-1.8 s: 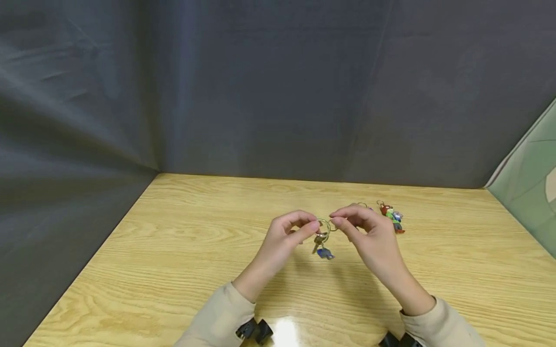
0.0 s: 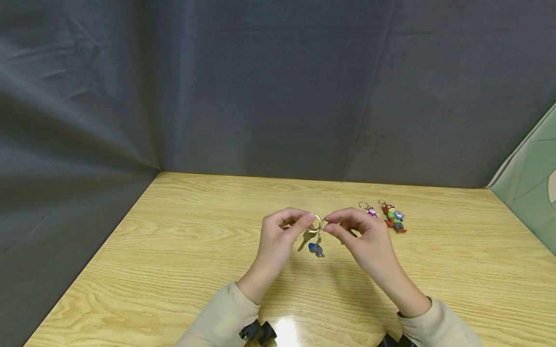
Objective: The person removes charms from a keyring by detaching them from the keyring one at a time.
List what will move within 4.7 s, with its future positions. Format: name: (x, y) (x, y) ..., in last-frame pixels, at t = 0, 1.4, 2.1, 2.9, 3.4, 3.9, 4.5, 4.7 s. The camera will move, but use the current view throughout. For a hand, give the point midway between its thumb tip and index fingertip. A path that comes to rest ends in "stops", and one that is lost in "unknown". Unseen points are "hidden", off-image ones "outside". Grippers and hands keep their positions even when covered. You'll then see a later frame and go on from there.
green and gray figure charm: hidden hidden (374, 220) (425, 223) stops
right hand: (333, 224) (334, 229) (377, 196) (432, 195) (425, 204) (423, 206) (425, 206) (421, 204)

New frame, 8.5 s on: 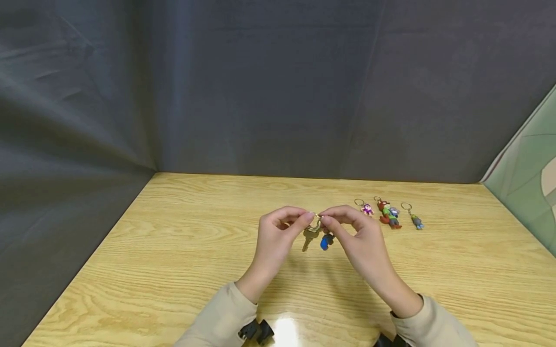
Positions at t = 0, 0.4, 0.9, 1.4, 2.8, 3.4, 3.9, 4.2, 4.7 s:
gold keyring with key: (311, 230) (311, 232) (310, 233) (308, 231) (309, 233) (311, 234) (313, 235) (316, 237) (319, 238)
blue elephant charm: (327, 241) (328, 239) (324, 237) (321, 235) (337, 236) (326, 236) (328, 242) (330, 239) (329, 237)
right hand: (328, 217) (329, 219) (329, 226) (328, 222) (327, 224) (330, 223) (330, 225) stops

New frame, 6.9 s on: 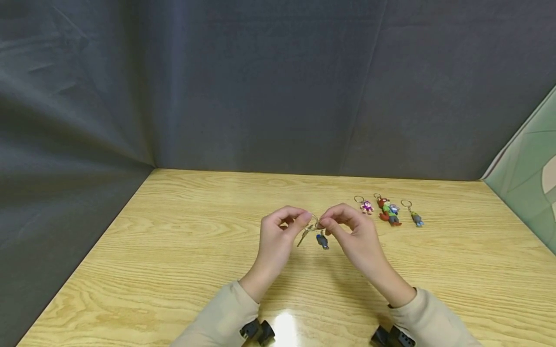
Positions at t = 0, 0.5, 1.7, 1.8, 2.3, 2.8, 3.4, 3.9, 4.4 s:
gold keyring with key: (308, 228) (320, 236) (314, 232) (312, 231) (310, 229) (322, 231) (313, 227) (311, 230) (307, 225)
left hand: (319, 216) (328, 223) (324, 221) (321, 218) (320, 216) (326, 221) (319, 215) (322, 218) (314, 211)

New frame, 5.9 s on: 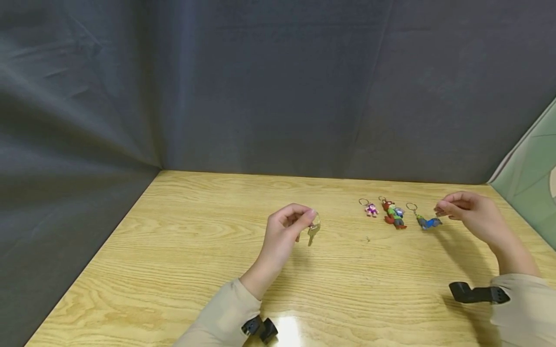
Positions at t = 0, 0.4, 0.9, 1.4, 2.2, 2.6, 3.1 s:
blue elephant charm: (432, 223) (445, 225) (451, 231) (451, 229) (446, 227) stops
right hand: (444, 205) (456, 205) stops

